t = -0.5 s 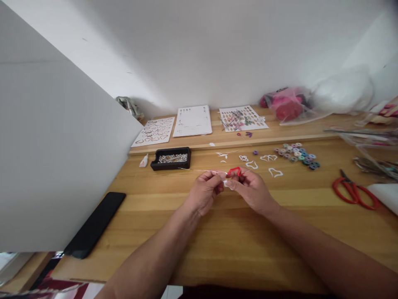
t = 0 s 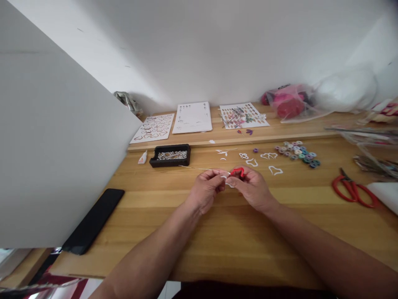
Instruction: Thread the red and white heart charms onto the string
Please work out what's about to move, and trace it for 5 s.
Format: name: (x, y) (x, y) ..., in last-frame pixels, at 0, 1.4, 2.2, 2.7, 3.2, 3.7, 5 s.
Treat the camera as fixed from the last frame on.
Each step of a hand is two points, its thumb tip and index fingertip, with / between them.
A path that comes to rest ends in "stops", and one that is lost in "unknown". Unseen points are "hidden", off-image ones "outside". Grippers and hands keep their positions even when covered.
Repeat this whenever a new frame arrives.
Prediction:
right hand: (226, 178)/(231, 179) (234, 168)/(240, 172) (232, 169)/(238, 173) (233, 169)/(239, 172) (232, 171)/(237, 175) (230, 172)/(236, 176) (229, 175)/(236, 179)

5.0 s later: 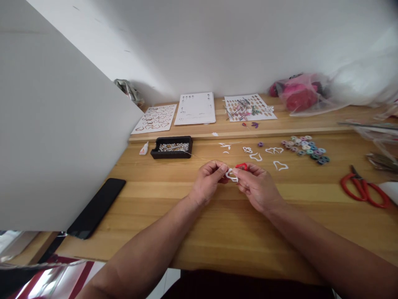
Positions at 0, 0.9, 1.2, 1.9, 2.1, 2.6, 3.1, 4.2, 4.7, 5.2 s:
red and white heart charms on string: (238, 169) (238, 168) (238, 168) (238, 168) (236, 166) (232, 163) (234, 164) (242, 180) (231, 162) (240, 179)
left hand: (231, 165)/(227, 171) (234, 167)/(229, 171) (233, 167)/(229, 170) (232, 167)/(229, 170) (231, 166)/(227, 169) (228, 163)/(223, 166) (230, 164)/(225, 169) (238, 178)/(232, 179) (228, 161)/(222, 165) (237, 176)/(230, 176)
right hand: (232, 169)/(239, 173) (233, 168)/(240, 172) (233, 169)/(238, 171) (233, 166)/(237, 171) (233, 166)/(236, 167) (229, 172)/(230, 176) (235, 176)/(229, 179) (241, 165)/(240, 168) (229, 178)/(230, 183) (242, 167)/(239, 169)

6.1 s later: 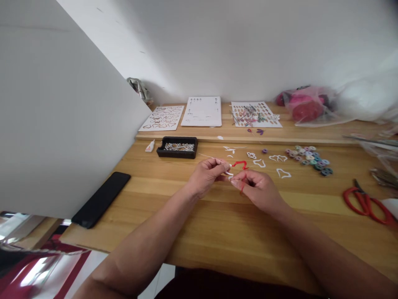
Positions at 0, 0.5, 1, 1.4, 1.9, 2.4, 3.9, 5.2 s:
red and white heart charms on string: (236, 165) (234, 165) (234, 165) (234, 166) (228, 155) (230, 137) (246, 153) (251, 161)
left hand: (232, 164)/(226, 167) (230, 164)/(225, 167) (229, 163)/(224, 166) (230, 164)/(223, 166) (223, 155)/(217, 158) (225, 136)/(219, 142) (240, 150)/(231, 157) (248, 160)/(238, 165)
right hand: (233, 181)/(234, 186) (233, 182)/(235, 184) (233, 188)/(233, 184) (264, 169)/(241, 172) (279, 152)/(284, 146) (233, 153)/(232, 149) (237, 150)/(238, 153) (245, 180)/(249, 187)

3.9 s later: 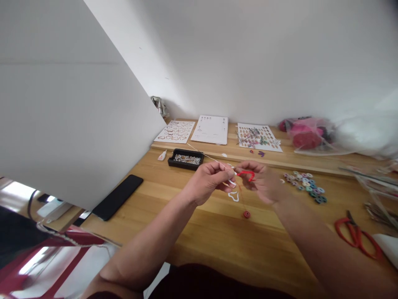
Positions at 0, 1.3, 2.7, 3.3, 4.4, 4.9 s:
red and white heart charms on string: (241, 174) (245, 181) (237, 183) (246, 183) (241, 178) (242, 192)
left hand: (237, 172)/(230, 176) (242, 180)/(234, 183) (237, 182)/(231, 184) (242, 182)/(234, 184) (237, 178)/(230, 181) (238, 188)/(232, 190)
right hand: (235, 171)/(237, 173) (239, 196)/(243, 202) (244, 191)/(240, 193) (239, 186)/(241, 188) (233, 192)/(235, 197) (247, 183)/(244, 184)

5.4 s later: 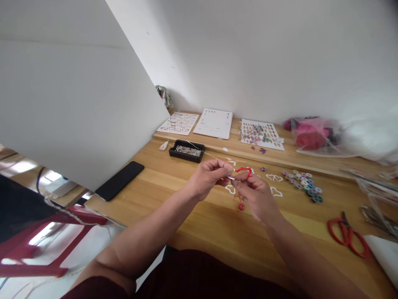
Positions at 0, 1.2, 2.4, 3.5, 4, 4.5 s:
red and white heart charms on string: (239, 170) (235, 168) (236, 169) (152, 122) (133, 136) (113, 157)
left hand: (235, 169)/(228, 172) (232, 167)/(226, 170) (231, 166)/(226, 169) (145, 134)/(141, 136) (127, 149)/(122, 147) (103, 170)/(101, 167)
right hand: (232, 179)/(232, 182) (227, 186)/(230, 191) (230, 183)/(233, 186) (246, 204)/(247, 205) (252, 204)/(253, 207) (257, 207)/(255, 210)

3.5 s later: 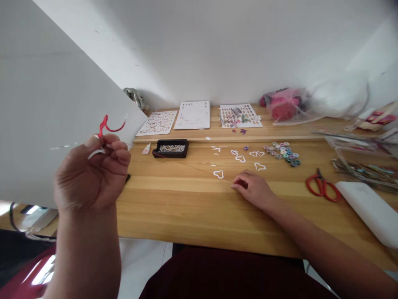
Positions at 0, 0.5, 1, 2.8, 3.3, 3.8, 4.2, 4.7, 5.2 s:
red and white heart charms on string: (104, 127) (89, 146) (65, 172) hidden hidden outside outside outside outside
left hand: (100, 141)/(96, 143) (85, 160)/(80, 160) (56, 188)/(56, 186) unknown
right hand: (234, 184)/(236, 186) (239, 183)/(241, 186) (243, 184)/(243, 188) (254, 184)/(251, 186) (253, 185)/(252, 187) (253, 185)/(251, 187) stops

